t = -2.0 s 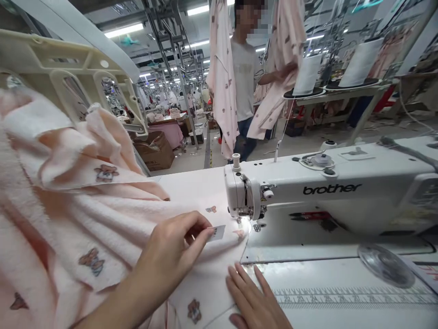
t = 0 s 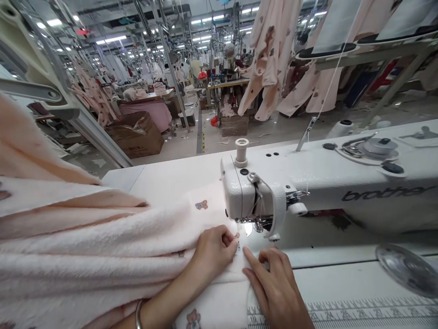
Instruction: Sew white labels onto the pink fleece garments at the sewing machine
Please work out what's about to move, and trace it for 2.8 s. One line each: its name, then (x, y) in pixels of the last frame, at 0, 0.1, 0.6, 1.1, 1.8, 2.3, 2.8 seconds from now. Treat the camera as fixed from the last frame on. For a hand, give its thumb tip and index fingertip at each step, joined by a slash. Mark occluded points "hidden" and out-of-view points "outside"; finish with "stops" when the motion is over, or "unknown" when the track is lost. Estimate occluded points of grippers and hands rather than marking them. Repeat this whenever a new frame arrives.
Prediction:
pink fleece garment with bear print: (116, 251) (116, 251) (113, 255) (101, 258) (108, 247) (108, 244) (110, 241)
small white label: (240, 247) (240, 247) (239, 247) (241, 248) (240, 241) (236, 230) (239, 229)
left hand: (235, 241)/(233, 248) (235, 241)/(233, 248) (230, 246)/(234, 243) (234, 309)/(241, 257) (233, 297)/(239, 250) (228, 279)/(235, 240) (228, 274)/(235, 239)
right hand: (249, 270)/(245, 250) (249, 269)/(245, 250) (250, 268)/(245, 250) (250, 269)/(246, 251) (249, 262)/(240, 245) (249, 250)/(238, 235) (249, 255)/(240, 237)

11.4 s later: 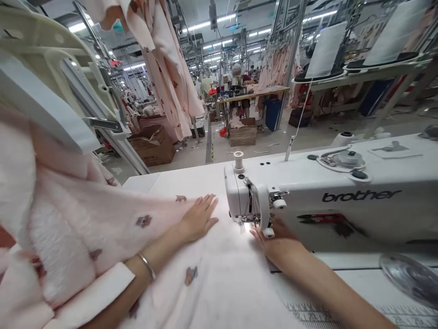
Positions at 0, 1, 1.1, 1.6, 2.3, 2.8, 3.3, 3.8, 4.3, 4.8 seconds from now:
pink fleece garment with bear print: (151, 242) (121, 244) (121, 245) (122, 253) (123, 267) (123, 267) (123, 267) (123, 267) (135, 252) (142, 243)
small white label: hidden hidden hidden (107, 135) (234, 282) (238, 279) (250, 281) (244, 277) (237, 250) (233, 232)
left hand: (216, 218)/(217, 203) (206, 209)/(204, 190) (195, 196)/(193, 179) (124, 136)/(119, 135) (245, 297)/(236, 284) (240, 271)/(229, 280) (254, 273)/(239, 281) (244, 270)/(233, 279) (228, 226)/(229, 231) (230, 227)/(233, 228)

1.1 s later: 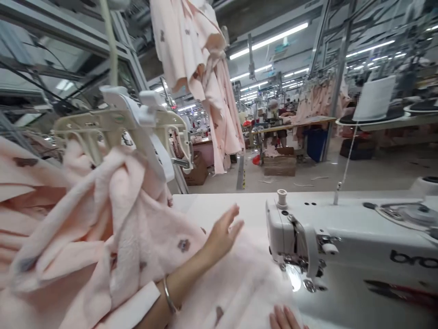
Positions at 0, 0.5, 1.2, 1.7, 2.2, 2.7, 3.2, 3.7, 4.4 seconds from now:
pink fleece garment with bear print: (168, 251) (170, 258) (173, 271) (173, 271) (173, 271) (173, 271) (180, 261) (186, 254) (187, 259)
small white label: hidden (189, 166) (282, 320) (286, 319) outside (292, 322) (281, 290) (275, 270) (288, 288)
left hand: (237, 220)/(235, 204) (198, 167)/(195, 167) outside/(282, 325) (288, 310)/(274, 319) (305, 321)/(286, 327) (292, 312)/(278, 321) (269, 261)/(269, 267) (271, 262)/(274, 265) (284, 280)/(281, 288)

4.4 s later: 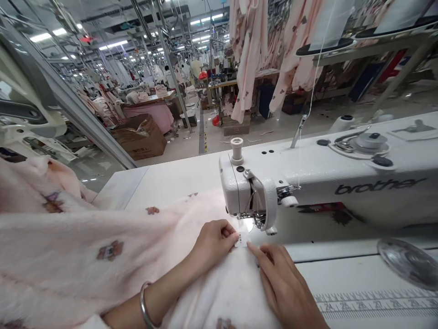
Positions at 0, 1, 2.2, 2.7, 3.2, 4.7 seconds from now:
left hand: (238, 234)/(236, 242) (237, 236)/(236, 241) (234, 276)/(246, 246) stops
right hand: (267, 263)/(251, 244) (265, 262)/(248, 240) (266, 263)/(248, 240) (276, 263)/(256, 241) (269, 263)/(251, 240) (270, 265)/(250, 242)

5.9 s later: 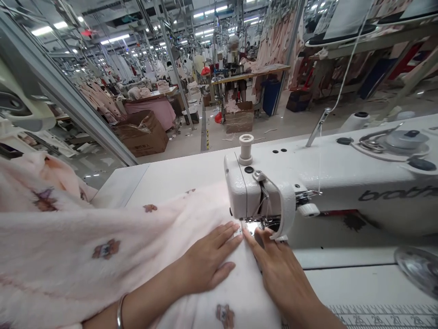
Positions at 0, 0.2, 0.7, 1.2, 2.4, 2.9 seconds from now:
pink fleece garment with bear print: (129, 251) (128, 252) (129, 252) (132, 247) (120, 295) (113, 267)
small white label: (241, 228) (240, 228) (242, 228) (241, 221) (222, 248) (222, 248)
left hand: (231, 264)/(243, 238) (231, 263)/(243, 237) (233, 263)/(244, 238) (231, 247)/(241, 227) (197, 198)/(198, 188) (210, 198)/(204, 197)
right hand: (270, 251)/(248, 234) (275, 252)/(248, 233) (278, 256)/(249, 237) (274, 251)/(249, 231) outside/(278, 308) unknown

